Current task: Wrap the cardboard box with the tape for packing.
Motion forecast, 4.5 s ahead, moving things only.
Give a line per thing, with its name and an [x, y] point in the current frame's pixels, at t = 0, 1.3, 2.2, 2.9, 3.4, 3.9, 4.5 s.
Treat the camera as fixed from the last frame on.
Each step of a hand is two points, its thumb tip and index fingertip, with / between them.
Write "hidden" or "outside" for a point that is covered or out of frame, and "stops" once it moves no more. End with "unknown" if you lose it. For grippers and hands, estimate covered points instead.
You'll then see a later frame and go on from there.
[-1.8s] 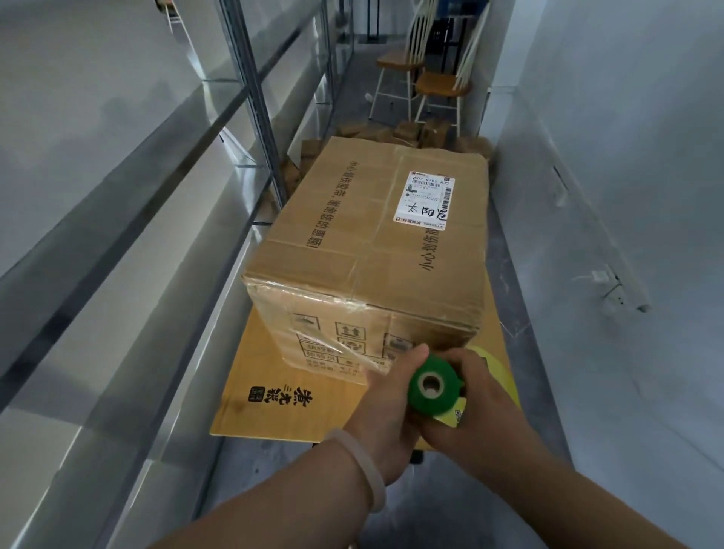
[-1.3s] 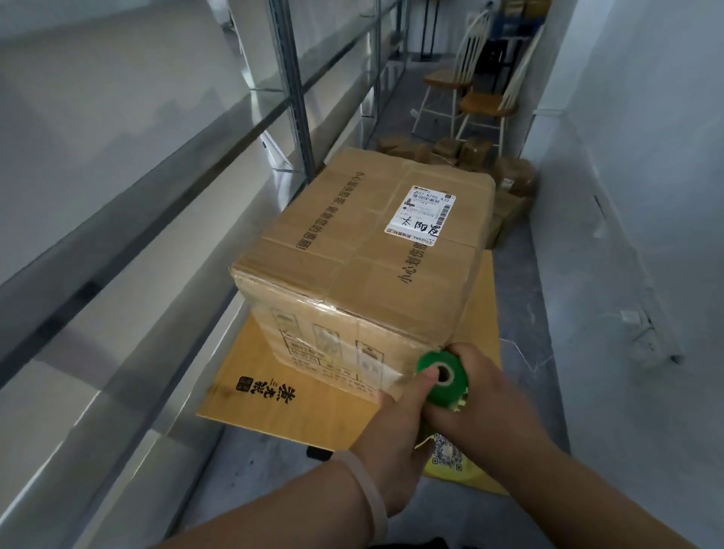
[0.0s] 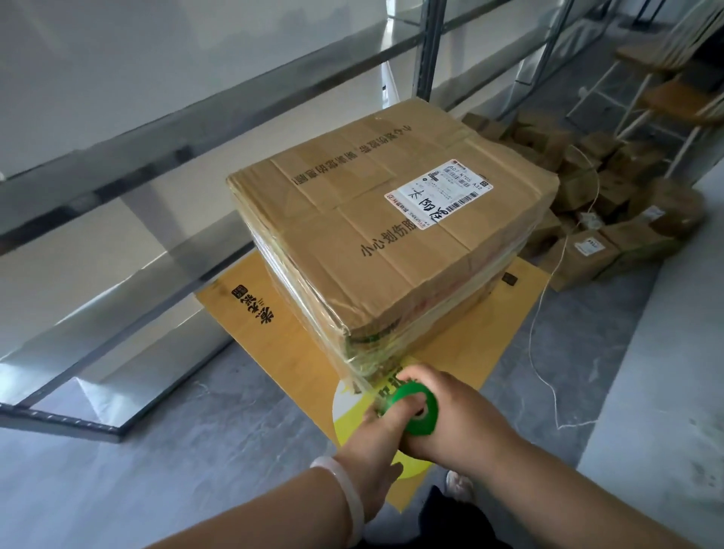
green roll of clear wrapping tape: [412, 409] [489, 298] [525, 283] [538, 246] [539, 222] [526, 194] [470, 169]
left hand: [429, 408]/[419, 395] [497, 298]/[431, 321] [536, 268]/[473, 309] [537, 226]/[504, 293] [540, 210]/[514, 273] [527, 185]/[505, 207] [470, 157]/[457, 193]
right hand: [394, 436]/[396, 373] [504, 329]/[490, 284] [567, 301]/[518, 263] [580, 245]/[532, 234] [580, 224]/[530, 217] [555, 206]/[527, 198] [491, 166]/[467, 162]

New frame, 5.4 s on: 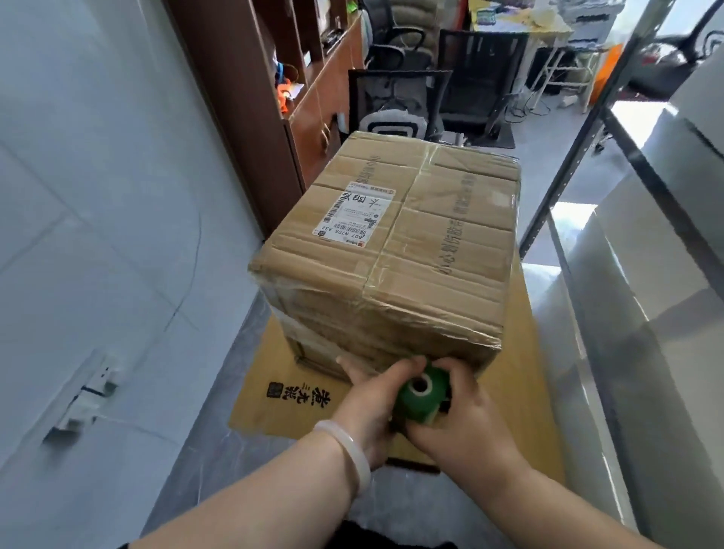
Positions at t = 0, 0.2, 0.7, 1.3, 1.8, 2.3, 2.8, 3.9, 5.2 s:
green roll of clear wrapping tape: [421, 392] [440, 402] [480, 423] [538, 388] [568, 371] [524, 323] [503, 313] [496, 324] [519, 302]
left hand: [426, 362]/[360, 347] [452, 372]/[370, 368] [499, 405]/[412, 395] [566, 388]/[470, 397] [595, 357]/[502, 371] [532, 315]/[511, 327] [503, 304]/[487, 316] [499, 310]/[457, 352] [519, 284]/[489, 327]
right hand: [397, 422]/[424, 375] [414, 428]/[432, 377] [483, 469]/[483, 399] [530, 430]/[523, 369] [568, 412]/[554, 362] [545, 351]/[516, 304] [523, 329]/[476, 294] [533, 299]/[486, 304] [539, 277]/[504, 289]

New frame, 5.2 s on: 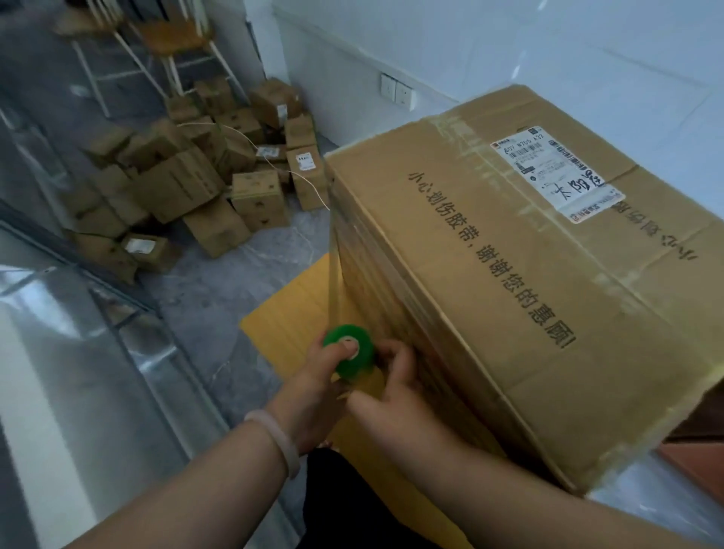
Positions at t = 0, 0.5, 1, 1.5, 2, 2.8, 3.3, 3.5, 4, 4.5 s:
green roll of clear wrapping tape: [348, 350] [376, 411] [415, 499] [463, 543] outside [644, 527] [706, 484] [700, 457] [693, 395] [692, 373]
left hand: [361, 348]/[359, 338] [389, 414]/[357, 364] [438, 519]/[388, 431] outside/[414, 456] outside/[503, 501] [654, 521]/[578, 488] outside/[622, 451] outside/[653, 431] [701, 390]/[572, 414] [706, 343]/[620, 422]
right hand: [353, 396]/[371, 344] [364, 469]/[384, 370] outside/[420, 460] outside/[472, 497] outside/[546, 547] outside/[629, 501] outside/[687, 457] outside/[666, 415] outside/[676, 387] outside/[678, 360]

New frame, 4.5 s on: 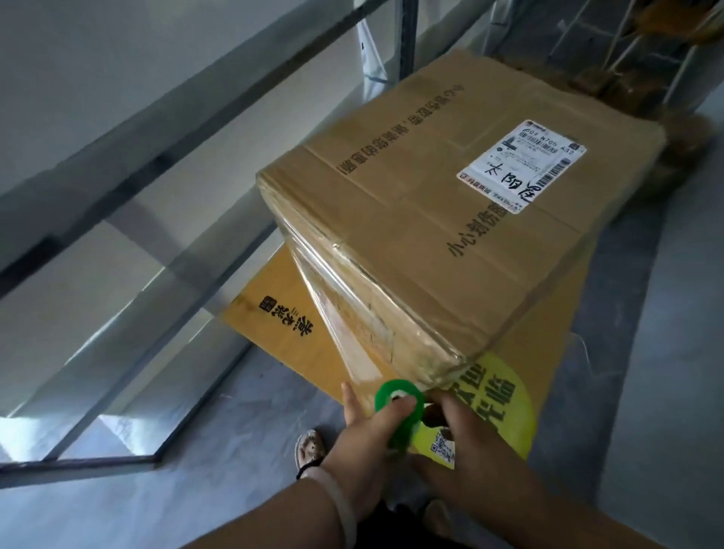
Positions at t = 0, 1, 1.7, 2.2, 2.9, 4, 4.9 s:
green roll of clear wrapping tape: [399, 408] [506, 422] [537, 369] [559, 344] [586, 318] [598, 219] [520, 181]
left hand: [428, 401]/[352, 376] [526, 424]/[475, 382] [564, 365]/[491, 360] [577, 326]/[478, 355] [591, 303]/[531, 355] [621, 193]/[561, 265] [522, 176]/[526, 225]
right hand: [406, 458]/[409, 393] [503, 453]/[482, 381] [563, 411]/[522, 353] [607, 355]/[538, 327] [636, 327]/[565, 320] [629, 214]/[584, 216] [550, 165]/[510, 185]

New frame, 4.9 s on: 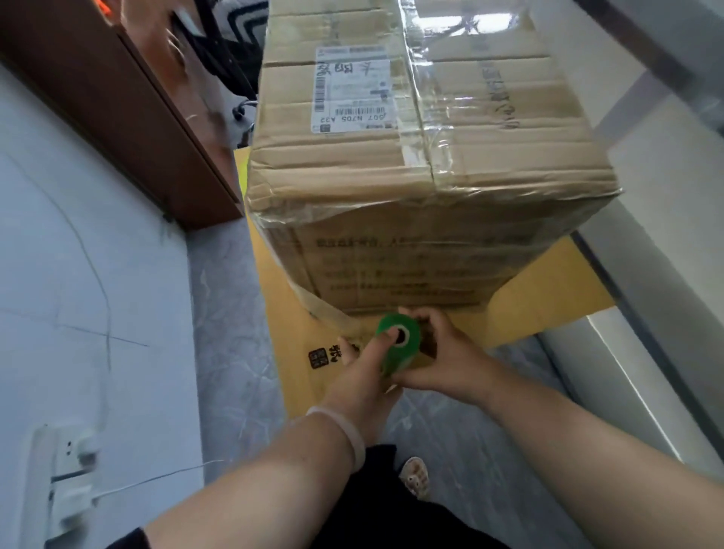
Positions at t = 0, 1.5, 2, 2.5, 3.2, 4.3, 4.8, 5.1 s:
green roll of clear wrapping tape: [398, 340] [534, 323] [556, 265] [535, 239] [527, 238] [541, 194] [517, 157] [516, 141]
left hand: [400, 332]/[353, 325] [546, 309]/[449, 329] [584, 250]/[474, 288] [539, 234]/[474, 290] [517, 243]/[492, 303] [531, 162]/[510, 246] [506, 165]/[507, 218] [507, 127]/[512, 202]
right hand: [385, 377]/[400, 315] [567, 361]/[520, 301] [579, 298]/[525, 259] [592, 257]/[519, 229] [586, 197]/[512, 230] [561, 159]/[522, 187] [547, 114]/[505, 161] [535, 112]/[507, 140]

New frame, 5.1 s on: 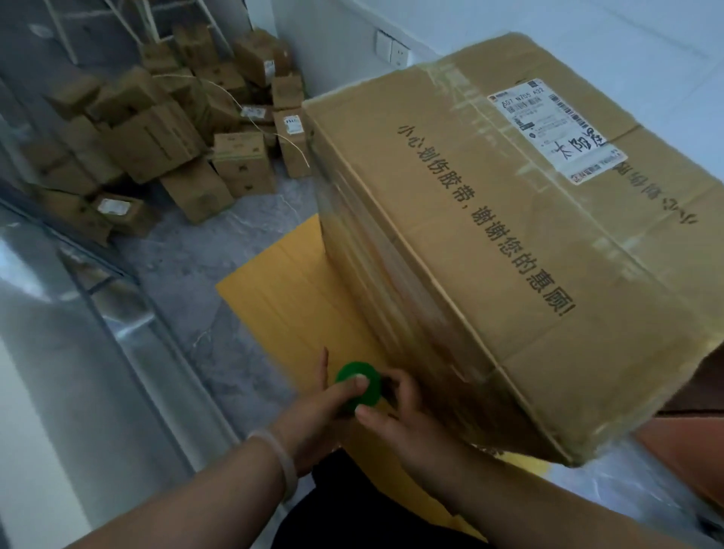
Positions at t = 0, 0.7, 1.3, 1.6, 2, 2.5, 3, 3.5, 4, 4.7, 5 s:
green roll of clear wrapping tape: [359, 385] [395, 468] [487, 498] [534, 482] [558, 454] [571, 438] [605, 425] [626, 383] [671, 360] [645, 283] [630, 266]
left hand: [379, 387]/[330, 347] [418, 467]/[367, 421] [514, 504]/[429, 446] [544, 468]/[471, 437] [556, 445]/[530, 437] [580, 416]/[515, 404] [607, 404]/[524, 424] [646, 363]/[548, 423] [687, 330]/[593, 387] [675, 260]/[583, 313] [664, 246]/[576, 322]
right hand: [356, 393]/[372, 362] [420, 543]/[410, 444] outside/[492, 481] [543, 543]/[526, 464] [576, 529]/[550, 422] [620, 486]/[549, 411] [669, 449]/[591, 403] [708, 403]/[611, 368] outside/[659, 341] [683, 282]/[632, 279] [660, 277]/[622, 267]

